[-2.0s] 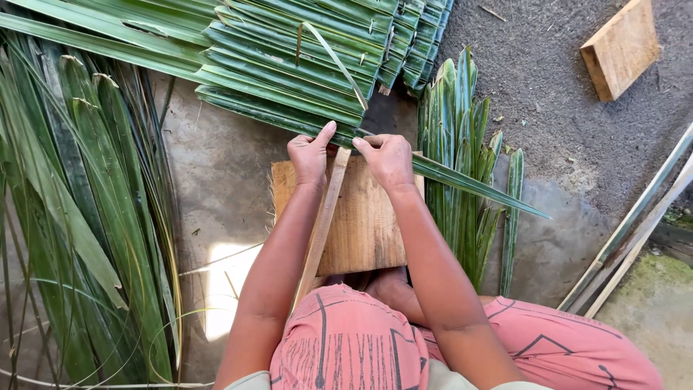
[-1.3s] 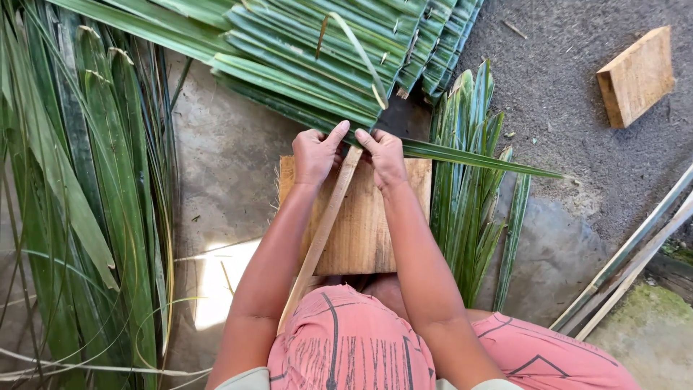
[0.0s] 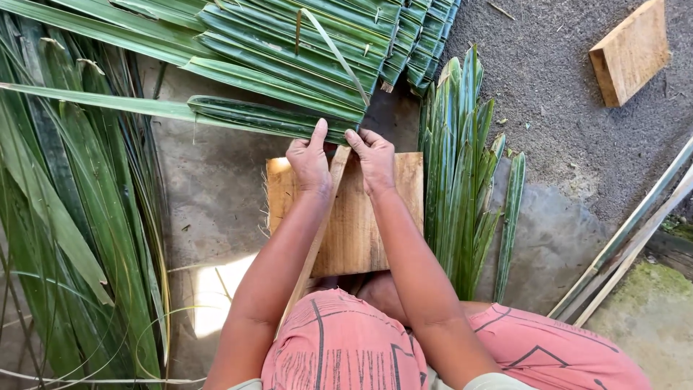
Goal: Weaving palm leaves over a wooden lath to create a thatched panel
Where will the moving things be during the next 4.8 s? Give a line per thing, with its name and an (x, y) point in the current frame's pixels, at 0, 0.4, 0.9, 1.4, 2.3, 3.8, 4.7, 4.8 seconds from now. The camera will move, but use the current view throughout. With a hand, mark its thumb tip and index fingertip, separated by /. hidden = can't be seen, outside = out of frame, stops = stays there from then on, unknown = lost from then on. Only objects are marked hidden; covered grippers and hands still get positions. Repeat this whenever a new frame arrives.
thatched palm panel on wooden lath: (295, 54) (295, 52) (297, 54) (295, 52) (305, 43) (305, 43) outside (305, 20)
pale thin binding strip: (334, 49) (334, 49) (334, 49) (334, 49) (334, 49) (334, 49) (368, 44) (399, 48)
long green palm leaf: (271, 118) (272, 116) (275, 114) (274, 108) (278, 105) (272, 103) (273, 110) (267, 102)
left hand: (320, 123)/(319, 131) (323, 121)/(322, 133) (327, 120)/(322, 130) (327, 115)/(323, 122) (329, 115)/(323, 128) (343, 99)/(331, 109) (343, 100)/(330, 108) (333, 108)/(329, 107)
right hand: (348, 133)/(349, 128) (355, 147)/(349, 146) (357, 142)/(348, 143) (356, 139)/(345, 144) (357, 103)/(357, 103) (356, 109)/(362, 130) (310, 45)/(316, 43) (354, 27)/(357, 21)

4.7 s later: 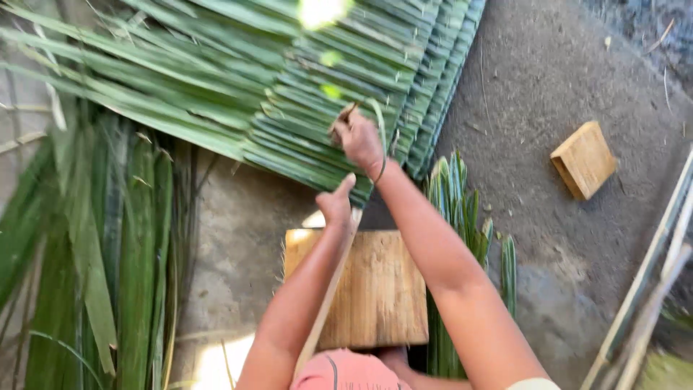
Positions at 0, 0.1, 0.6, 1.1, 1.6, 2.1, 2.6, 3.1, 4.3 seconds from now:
thatched palm panel on wooden lath: (336, 92) (330, 109) (319, 119) (320, 120) (319, 122) (323, 120) (324, 124) (319, 122) (318, 123)
pale thin binding strip: (381, 125) (405, 128) (395, 200) (379, 196) (364, 202) (368, 186) (363, 191) (360, 190) (333, 175)
long green palm leaf: (298, 173) (294, 166) (288, 165) stops
left hand: (356, 167)/(344, 173) (347, 173)/(344, 172) (352, 163)/(342, 173) (350, 164)/(341, 172) (349, 165)/(342, 173) (351, 164)/(341, 174) (348, 177)/(340, 185) (342, 175)/(337, 182) (342, 171)/(332, 176)
right hand: (333, 126)/(337, 124) (368, 114)/(370, 110) (363, 167)/(368, 166) (362, 164)/(365, 167) (355, 168)/(360, 170) (377, 169)/(383, 170) (354, 181)/(355, 182) (353, 180)/(355, 179) (358, 187)/(353, 187)

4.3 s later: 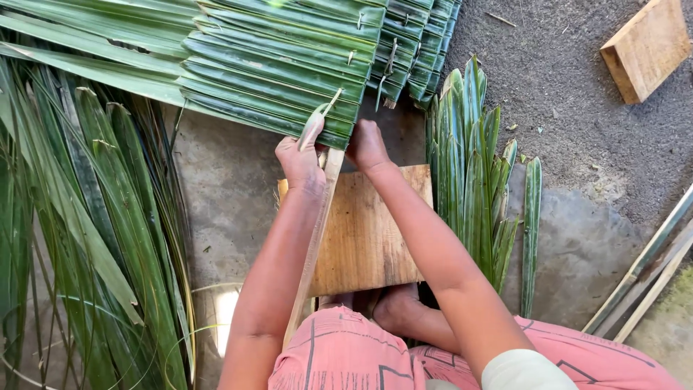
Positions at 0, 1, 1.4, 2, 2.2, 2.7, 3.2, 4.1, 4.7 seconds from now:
thatched palm panel on wooden lath: (281, 60) (283, 61) (283, 62) (272, 66) (269, 64) (243, 60) (233, 62) (260, 52) (280, 52)
pale thin binding strip: (314, 121) (317, 125) (323, 126) (339, 126) (338, 128) (308, 154) (325, 89) (304, 106) (312, 90)
left hand: (321, 117)/(312, 123) (321, 123)/(311, 131) (321, 122)/(312, 128) (326, 121)/(318, 129) (328, 120)/(324, 129) (327, 115)/(321, 125) (303, 102)/(303, 115) (311, 107)/(306, 114) (333, 108)/(328, 130)
right hand: (349, 130)/(344, 130) (342, 118)/(343, 127) (337, 122)/(343, 127) (357, 127)/(358, 136) (326, 129)/(330, 124) (314, 175)/(312, 173) (316, 35)/(297, 27) (278, 99)/(277, 96) (325, 143)/(327, 172)

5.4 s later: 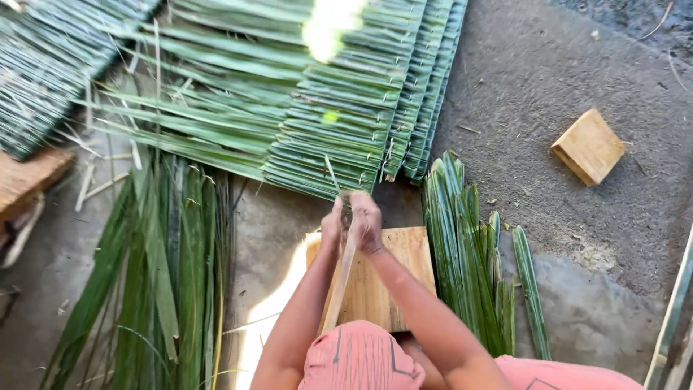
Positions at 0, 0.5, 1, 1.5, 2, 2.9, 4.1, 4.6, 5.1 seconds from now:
thatched palm panel on wooden lath: (344, 103) (328, 185) (328, 185) (328, 185) (328, 185) (312, 124) (313, 140) stops
pale thin binding strip: (334, 179) (317, 173) (301, 168) stops
long green palm leaf: (309, 187) hidden hidden hidden (304, 242) (292, 208) (334, 151) stops
left hand: (341, 198)/(349, 212) (341, 243)/(337, 231) (417, 181)/(395, 142) (416, 193)/(411, 175) (460, 243)/(471, 207) (334, 267)/(323, 256) (297, 174)/(301, 175) (296, 161)/(300, 161) (287, 153)/(292, 152)
right hand: (350, 196)/(339, 197) (388, 216)/(400, 208) (384, 207)/(380, 180) (407, 235)/(406, 215) (372, 281)/(373, 267) (391, 258)/(396, 235) (395, 202)/(392, 210) (424, 239)/(429, 242) (416, 249)/(425, 246)

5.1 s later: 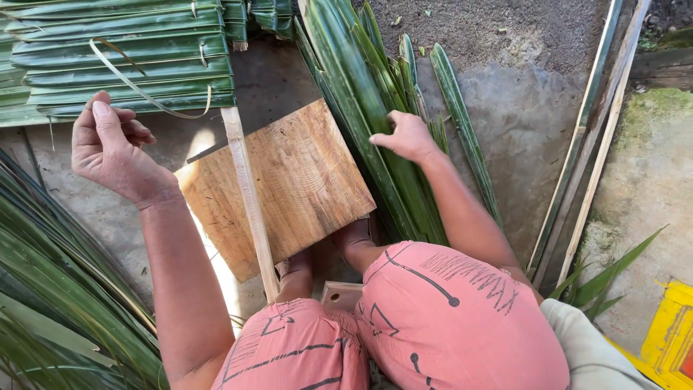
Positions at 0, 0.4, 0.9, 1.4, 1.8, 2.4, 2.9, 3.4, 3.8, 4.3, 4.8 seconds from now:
narrow green palm leaf: (462, 121) (462, 121) (462, 121) (464, 120) (430, 50) (377, 106) hidden hidden hidden hidden hidden
small bunch of palm leaves: hidden (421, 135) (416, 120) (436, 151) (436, 151) (431, 146) (470, 126) (433, 107) (456, 110) (456, 110) hidden
dark green pointed palm leaf: hidden hidden hidden hidden hidden hidden hidden hidden hidden (414, 160) (419, 135)
left hand: (96, 104)/(103, 96) (85, 104)/(95, 91) (130, 109)/(139, 95) (168, 102)/(175, 92) (247, 125)/(249, 124) (279, 142)/(283, 133) (279, 141)/(281, 132) (278, 143)/(281, 135) (275, 142)/(278, 134) (280, 143)/(283, 135) (290, 148)/(294, 139)
right hand: (375, 141)/(387, 127) (404, 113)/(410, 96) (404, 130)/(420, 110) (456, 132)/(468, 130) (454, 77)/(454, 60) (419, 141)/(445, 124) (460, 116)/(476, 102) (388, 135)/(398, 121) (432, 108)/(429, 103) (413, 152)/(420, 158) (409, 114)/(389, 118)

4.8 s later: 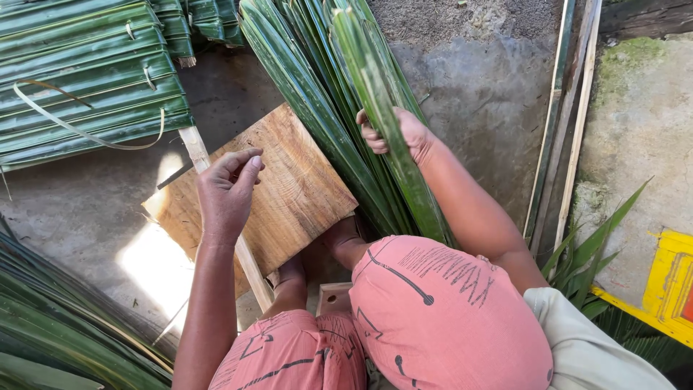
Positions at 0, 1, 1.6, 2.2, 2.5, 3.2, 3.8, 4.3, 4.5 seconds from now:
dark green pointed palm leaf: (390, 130) (404, 120) (296, 128) (232, 167) (245, 159) (247, 121) (246, 120) (230, 120) (228, 120)
dark green pointed palm leaf: hidden hidden hidden (232, 172) (240, 167) (260, 144) (251, 150) stops
left hand: (256, 160)/(259, 151) (255, 157)/(257, 147) (266, 197)/(271, 188) (198, 170)/(212, 169) (202, 179)/(219, 190) (197, 155)/(198, 184) (192, 123)/(200, 145) (179, 127)/(191, 142) (188, 121)/(196, 135)
right hand: (377, 111)/(357, 117) (394, 98)/(399, 106) (259, 162)/(262, 155) (249, 183)/(227, 155) (252, 173)/(230, 150) (236, 131)/(234, 96) (239, 124)/(251, 116) (239, 123)/(242, 114) (238, 121)/(237, 113)

